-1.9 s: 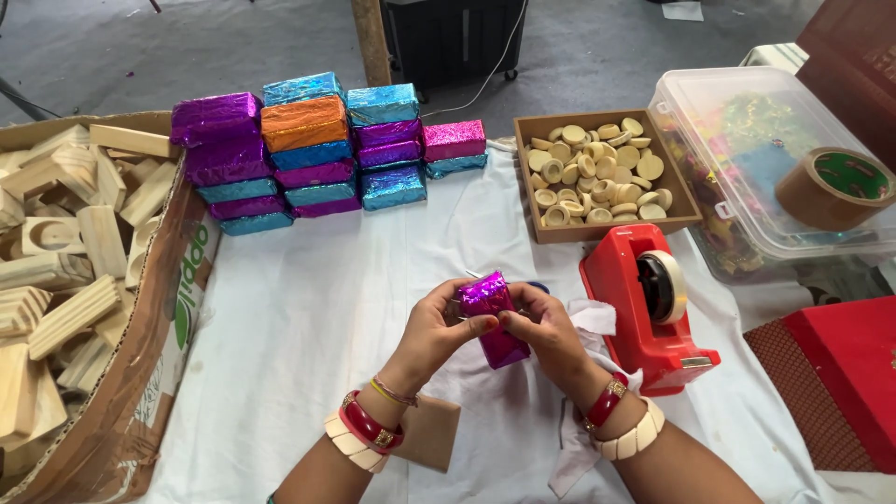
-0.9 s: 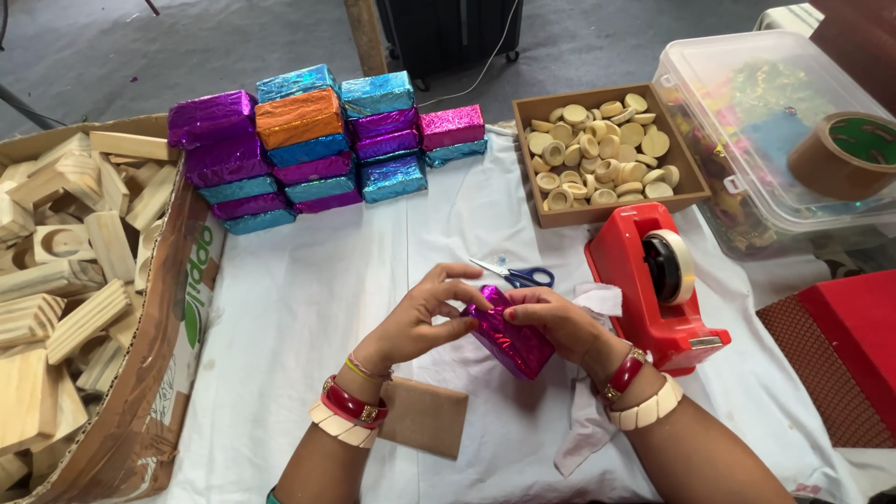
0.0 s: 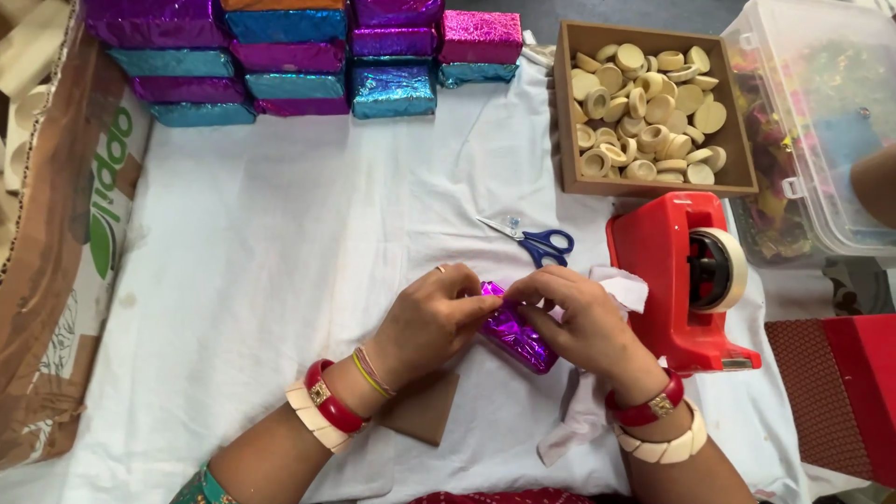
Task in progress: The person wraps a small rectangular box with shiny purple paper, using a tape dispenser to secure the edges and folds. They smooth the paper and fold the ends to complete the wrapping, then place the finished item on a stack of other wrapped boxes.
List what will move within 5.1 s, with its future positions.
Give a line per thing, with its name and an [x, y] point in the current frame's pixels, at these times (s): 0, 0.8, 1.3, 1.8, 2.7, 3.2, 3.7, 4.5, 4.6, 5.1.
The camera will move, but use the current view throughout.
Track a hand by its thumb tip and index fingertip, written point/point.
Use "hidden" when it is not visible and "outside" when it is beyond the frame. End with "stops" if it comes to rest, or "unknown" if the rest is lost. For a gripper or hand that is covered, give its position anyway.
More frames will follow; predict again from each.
small box wrapped in shiny purple paper: [515, 332] [521, 338] [519, 337] [531, 341] [526, 349] [525, 348] [533, 349] [534, 348] [534, 349] [532, 360]
left hand: [487, 317]/[496, 302] [498, 329]/[492, 300] [485, 312]/[481, 303] [492, 319]/[498, 313] [490, 299]/[487, 280] [496, 302]/[495, 277] [508, 325]/[517, 292] [503, 332]/[499, 328] [497, 332]/[503, 327] [492, 337]/[505, 329]
right hand: [528, 314]/[513, 296] [514, 304]/[517, 293] [506, 310]/[511, 298] [526, 308]/[517, 301] [502, 303]/[514, 293] [514, 307]/[506, 292] [509, 309]/[505, 297] [530, 330]/[523, 317] [536, 328]/[523, 318] [546, 340]/[524, 329]

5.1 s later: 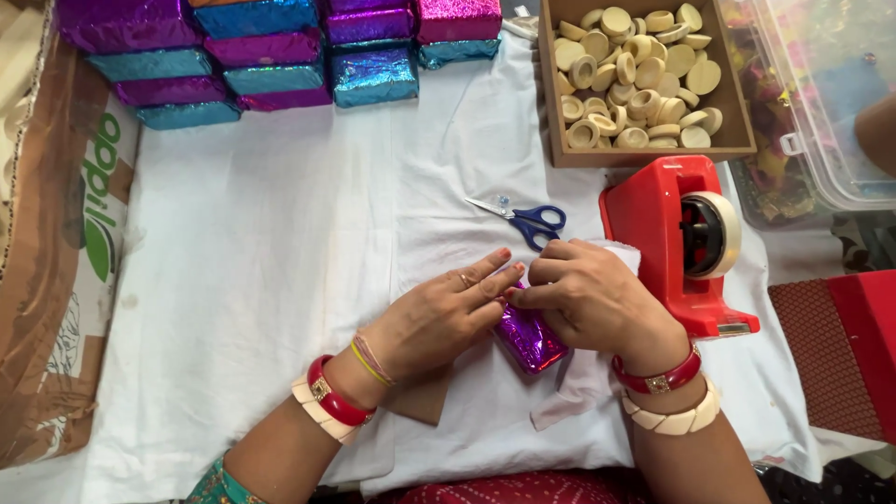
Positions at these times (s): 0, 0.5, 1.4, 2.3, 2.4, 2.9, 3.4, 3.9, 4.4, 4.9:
small box wrapped in shiny purple paper: [526, 332] [517, 318] [447, 228] [465, 223] [462, 226] [462, 222] [463, 219] [452, 233] [445, 235] [443, 236]
piece of clear tape: hidden hidden hidden hidden hidden [790, 246] [777, 294] [759, 316] hidden hidden
left hand: [486, 311]/[499, 302] [491, 307]/[491, 297] [432, 274]/[424, 220] [454, 261]/[437, 242] [455, 259]/[436, 245] [469, 273]/[441, 246] [468, 273]/[438, 236] [426, 252]/[426, 241] [423, 250]/[431, 233] [430, 248]/[433, 231]
right hand: [540, 311]/[518, 301] [547, 303]/[515, 297] [514, 276]/[472, 246] [780, 322]/[762, 296] [781, 295]/[763, 289] [799, 270]/[788, 270] [803, 303]/[817, 274] [759, 330]/[773, 310] [760, 317]/[782, 297] [716, 312]/[723, 294]

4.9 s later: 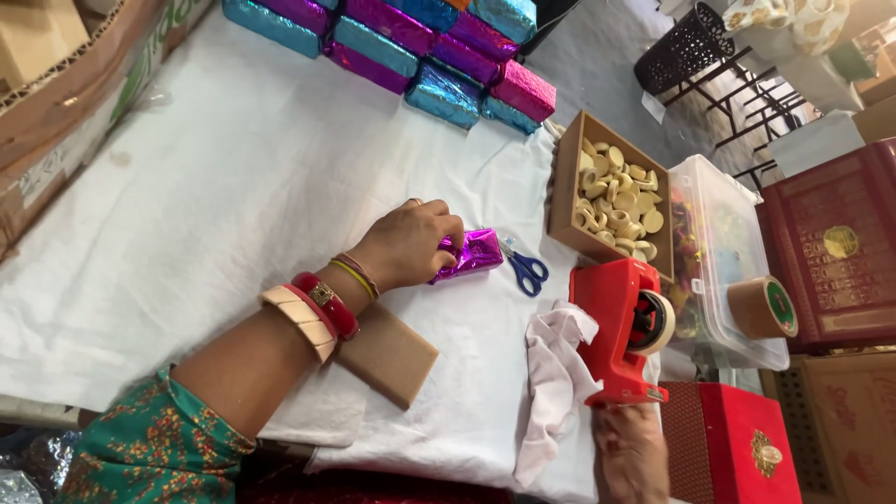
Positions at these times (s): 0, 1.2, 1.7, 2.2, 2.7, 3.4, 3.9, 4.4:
small box wrapped in shiny purple paper: [463, 255] [449, 260] [460, 258] [468, 255] [478, 271] [472, 258] [471, 260] [465, 253]
left hand: [449, 260]/[455, 248] [447, 268]/[458, 252] [453, 266]/[462, 257] [455, 265]/[462, 257] [438, 327]/[471, 252] [448, 233]/[431, 219] [432, 284]/[459, 228] [422, 288]/[453, 209]
right hand: [616, 408]/[622, 396] [471, 257]/[475, 203] [488, 254]/[486, 210] [506, 281]/[484, 265] [510, 293]/[524, 236] [524, 262]/[515, 257] [513, 286]/[516, 272] [508, 289]/[506, 274]

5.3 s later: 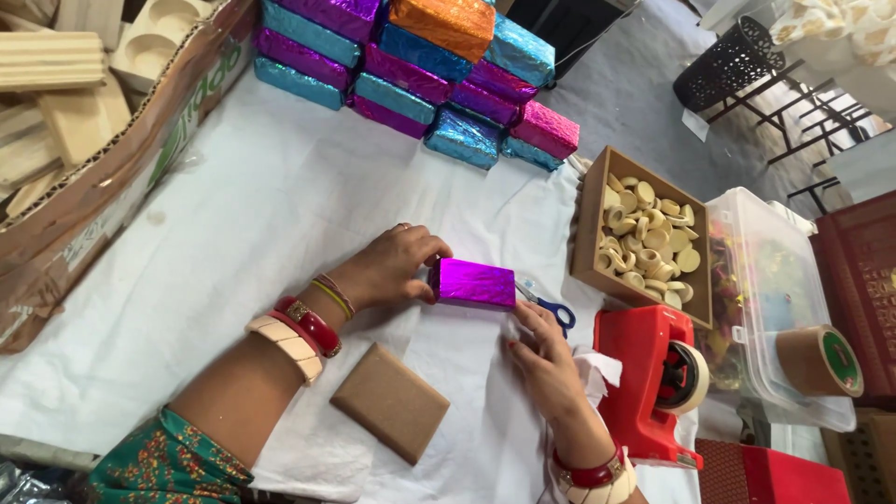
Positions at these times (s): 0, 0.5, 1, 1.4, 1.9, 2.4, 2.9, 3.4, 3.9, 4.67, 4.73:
small box wrapped in shiny purple paper: [473, 284] [493, 324] [510, 345] [520, 356] [503, 359] [522, 360] [513, 355] [508, 345] stops
left hand: [431, 299]/[444, 262] [474, 384]/[524, 270] [487, 430]/[530, 289] [494, 411]/[541, 300] [476, 405]/[527, 311] [491, 432]/[542, 298] [488, 412]/[533, 298] [491, 400]/[525, 288] [495, 393]/[525, 286] [491, 387]/[522, 288] [492, 386]/[523, 288]
right hand: [511, 345]/[507, 304] [489, 370]/[527, 289] [499, 403]/[537, 296] [494, 405]/[560, 306] [497, 425]/[562, 303] [494, 409]/[563, 301] [493, 404]/[550, 298] [709, 423]/[733, 393] [713, 460]/[704, 433] [728, 447]/[715, 439] [743, 441]/[727, 435]

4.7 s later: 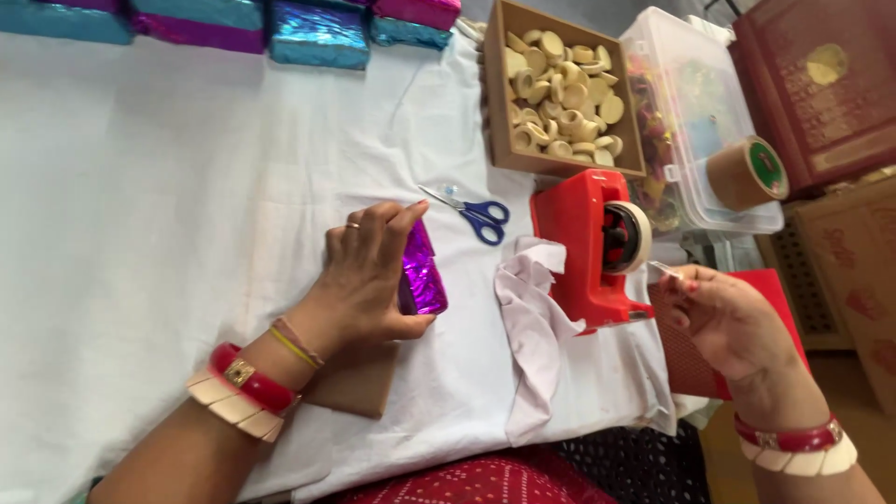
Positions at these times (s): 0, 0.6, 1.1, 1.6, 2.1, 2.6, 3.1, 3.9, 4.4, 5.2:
piece of clear tape: [664, 269] [650, 311] [639, 328] [590, 351] [532, 379] [435, 326] [426, 325] hidden hidden hidden
left hand: [423, 323]/[420, 206] [430, 322]/[428, 207] [427, 325]/[424, 209] [422, 323]/[419, 209] [427, 339]/[425, 215] [421, 318]/[418, 212] [420, 321]/[418, 214] [420, 317]/[422, 218] [441, 343]/[422, 216] [427, 342]/[411, 213]
right hand: [684, 287]/[668, 286] [674, 315]/[679, 292] [648, 336]/[649, 313] [598, 332]/[609, 322] [543, 381]/[576, 345] [449, 332]/[468, 266] [438, 326]/[454, 273] [451, 309]/[478, 241] [451, 324]/[476, 233] [646, 305]/[635, 297]

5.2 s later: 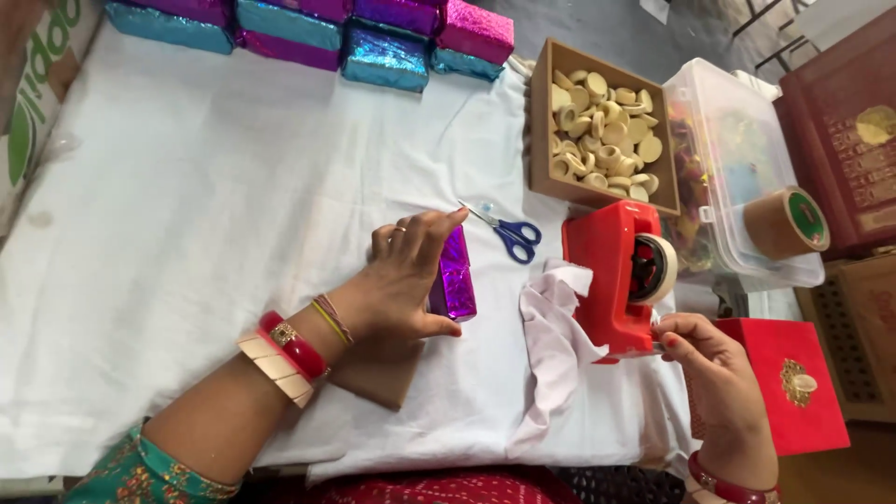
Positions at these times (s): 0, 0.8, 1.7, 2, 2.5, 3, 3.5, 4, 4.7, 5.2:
small box wrapped in shiny purple paper: [454, 274] [465, 274] [465, 275] [467, 276] [457, 274] [490, 267] [495, 271] [499, 271] [503, 271] [501, 280]
piece of clear tape: [655, 329] [684, 343] [653, 358] [625, 377] [565, 419] [506, 272] [517, 285] [543, 289] [549, 297] [522, 292]
left hand: [456, 340]/[458, 214] [459, 332]/[470, 213] [455, 332]/[473, 220] [461, 330]/[481, 222] [455, 327]/[458, 205] [484, 302]/[533, 322] [485, 325]/[540, 350] [481, 317]/[543, 355] [494, 319]/[547, 353] [501, 329]/[550, 367]
right hand: [675, 335]/[664, 326] [705, 353]/[712, 329] [655, 361]/[665, 340] [645, 364]/[664, 339] [582, 405]/[642, 376] [525, 276]/[541, 217] [530, 282]/[543, 223] [566, 280]/[584, 219] [567, 286]/[580, 223] [537, 285]/[558, 222]

